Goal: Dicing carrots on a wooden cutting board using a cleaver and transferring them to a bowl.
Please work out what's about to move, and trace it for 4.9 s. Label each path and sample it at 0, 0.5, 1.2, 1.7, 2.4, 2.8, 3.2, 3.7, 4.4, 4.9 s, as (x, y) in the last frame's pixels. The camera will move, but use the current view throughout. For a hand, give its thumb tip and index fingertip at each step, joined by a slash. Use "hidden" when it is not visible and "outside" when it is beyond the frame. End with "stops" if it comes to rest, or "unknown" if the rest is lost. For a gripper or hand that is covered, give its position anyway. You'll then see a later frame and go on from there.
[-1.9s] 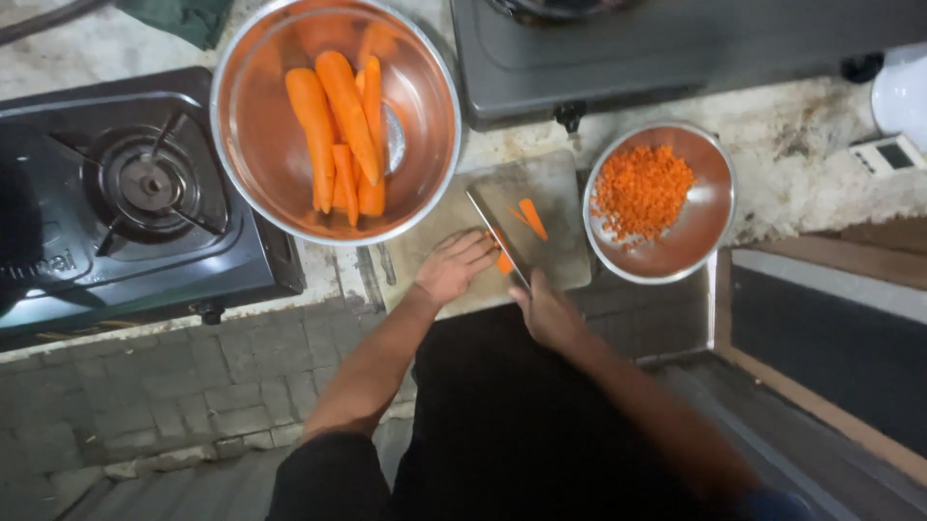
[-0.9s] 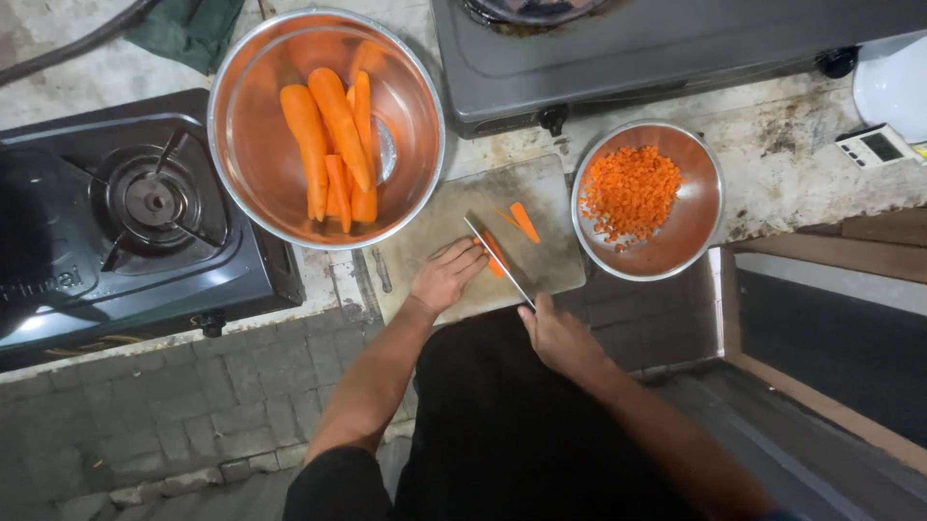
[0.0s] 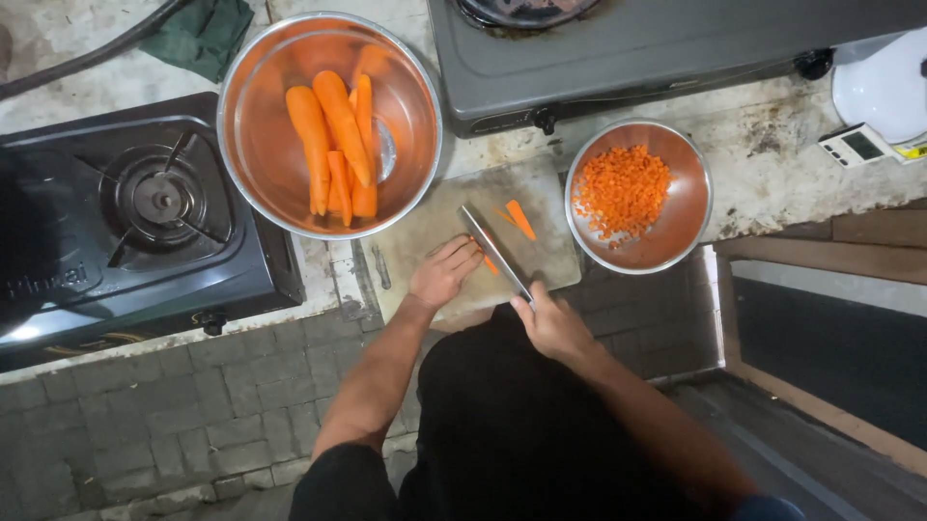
steel cleaver: (498, 255) (490, 245) (540, 252) (547, 269) (539, 274) (529, 270) (520, 275) (510, 261) (499, 240) (497, 243)
left hand: (475, 267)/(483, 255) (471, 266)/(485, 256) (483, 263)/(465, 217) (483, 262)/(484, 218) (487, 274)/(480, 254) (489, 279)/(481, 262) (484, 279)/(479, 274) (484, 276)/(481, 271) stops
right hand: (516, 302)/(531, 302) (509, 295)/(525, 299) (556, 298)/(560, 316) (562, 320)/(564, 334) (553, 320)/(563, 322) (547, 317)/(559, 321) (539, 326)/(555, 326) (535, 312)/(546, 310) (529, 289)/(539, 277) (525, 292)/(534, 281)

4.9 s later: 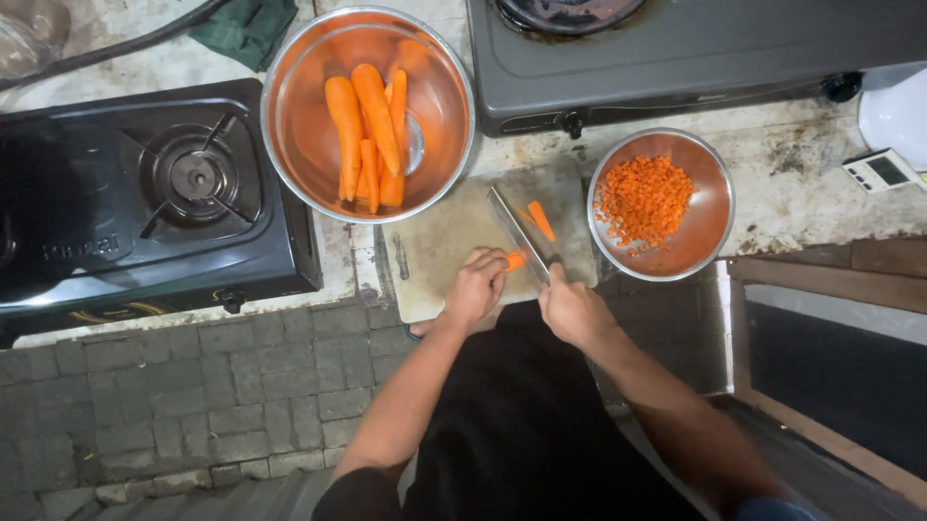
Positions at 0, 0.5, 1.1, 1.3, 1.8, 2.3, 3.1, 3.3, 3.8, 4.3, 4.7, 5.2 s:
steel cleaver: (521, 239) (516, 229) (514, 230) (513, 228) (513, 233) (505, 221) (500, 219) (504, 228) (497, 223) (502, 237) (492, 220) (498, 235)
right hand: (547, 289)/(555, 280) (542, 281)/(548, 277) (540, 285)/(547, 278) (536, 280)/(543, 275) (537, 287)/(544, 280) (530, 276)/(536, 268) (523, 271)/(532, 261) (529, 286)/(536, 272) (521, 276)/(527, 265) (527, 296)/(533, 283) (514, 273)/(521, 260) (516, 289)/(525, 273)

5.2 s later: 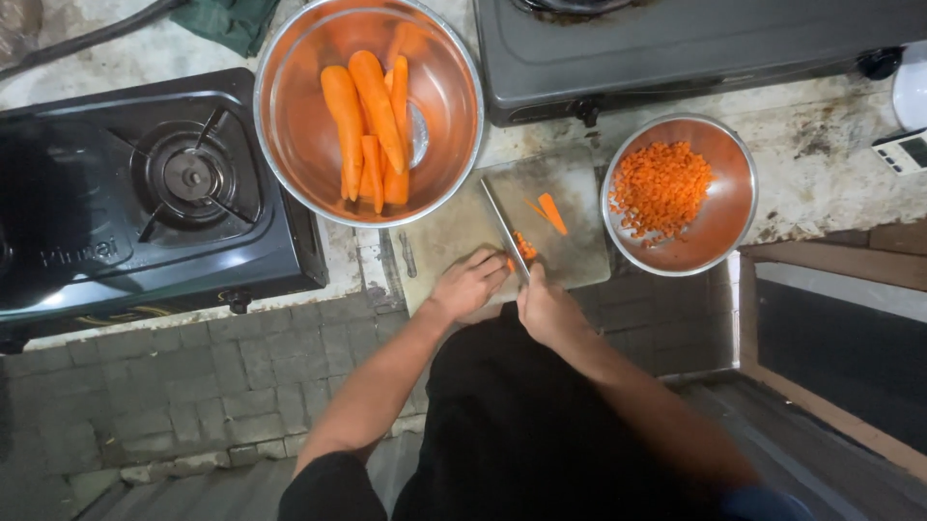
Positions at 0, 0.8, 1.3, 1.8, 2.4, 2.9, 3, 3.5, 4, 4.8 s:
steel cleaver: (507, 233) (506, 237) (501, 230) (498, 222) (497, 236) (493, 239) (493, 238) (494, 231) (519, 236) (526, 289)
left hand: (508, 276)/(509, 271) (506, 278)/(506, 273) (503, 281)/(500, 277) (502, 280)/(502, 276) (500, 280)/(500, 277) (498, 283)/(501, 278) (497, 283)/(500, 278) (500, 282)/(501, 277) (492, 273)/(495, 267) (552, 311)/(552, 260)
right hand: (527, 289)/(535, 272) (525, 292)/(532, 278) (523, 289)/(528, 277) (514, 281)/(522, 267) (514, 294)/(522, 280) (515, 298)/(521, 286) (514, 301)/(521, 289) (511, 290)/(517, 274) (562, 292)/(561, 276) (570, 340)/(582, 338)

